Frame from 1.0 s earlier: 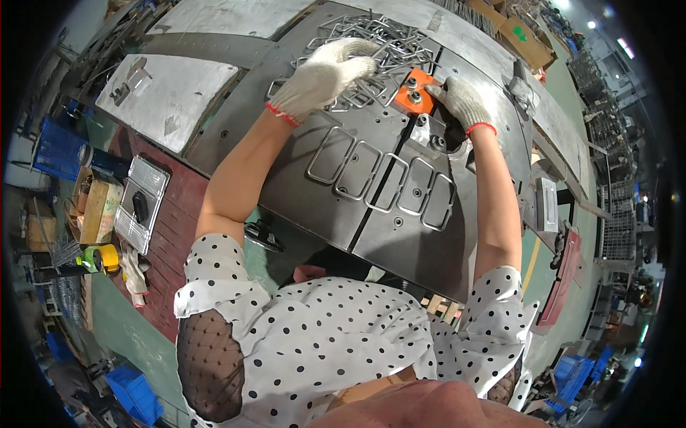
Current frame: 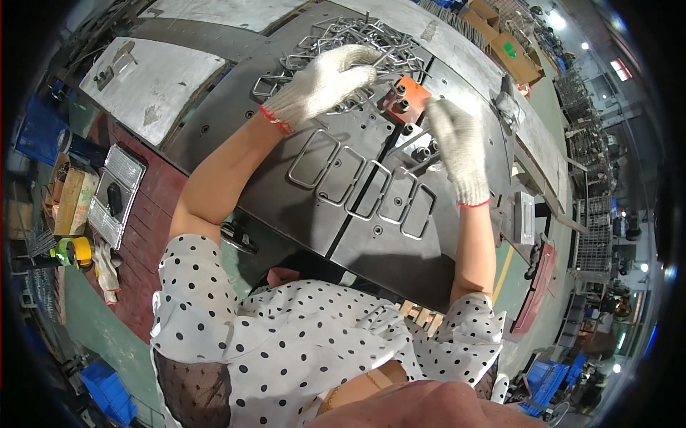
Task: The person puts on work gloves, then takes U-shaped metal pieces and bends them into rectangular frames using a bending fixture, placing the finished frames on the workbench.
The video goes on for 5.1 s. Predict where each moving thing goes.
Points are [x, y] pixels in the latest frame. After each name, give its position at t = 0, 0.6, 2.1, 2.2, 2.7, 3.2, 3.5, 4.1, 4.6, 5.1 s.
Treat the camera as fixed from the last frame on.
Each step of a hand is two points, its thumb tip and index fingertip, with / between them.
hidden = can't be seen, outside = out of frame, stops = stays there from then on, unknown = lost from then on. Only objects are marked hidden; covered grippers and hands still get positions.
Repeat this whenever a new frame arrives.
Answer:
rectangular bent metal wire frame: [414, 152] [378, 173] stops
U-shaped metal wire piece: [370, 73] [400, 103] [441, 110] [441, 110] [433, 120] stops
U-shaped metal wire piece: hidden hidden [384, 83] [385, 84] [375, 87] [442, 114] [435, 113] stops
left hand: [373, 75]/[379, 63] [379, 80]/[386, 72] [375, 78]/[387, 77] [373, 77]/[385, 78] [366, 68]/[379, 71] [462, 108]/[462, 113] [453, 106]/[455, 111] stops
right hand: [426, 105]/[424, 112] [431, 97]/[420, 95] [450, 109]/[453, 99] [461, 106]/[463, 95] [451, 126]/[442, 114] stops

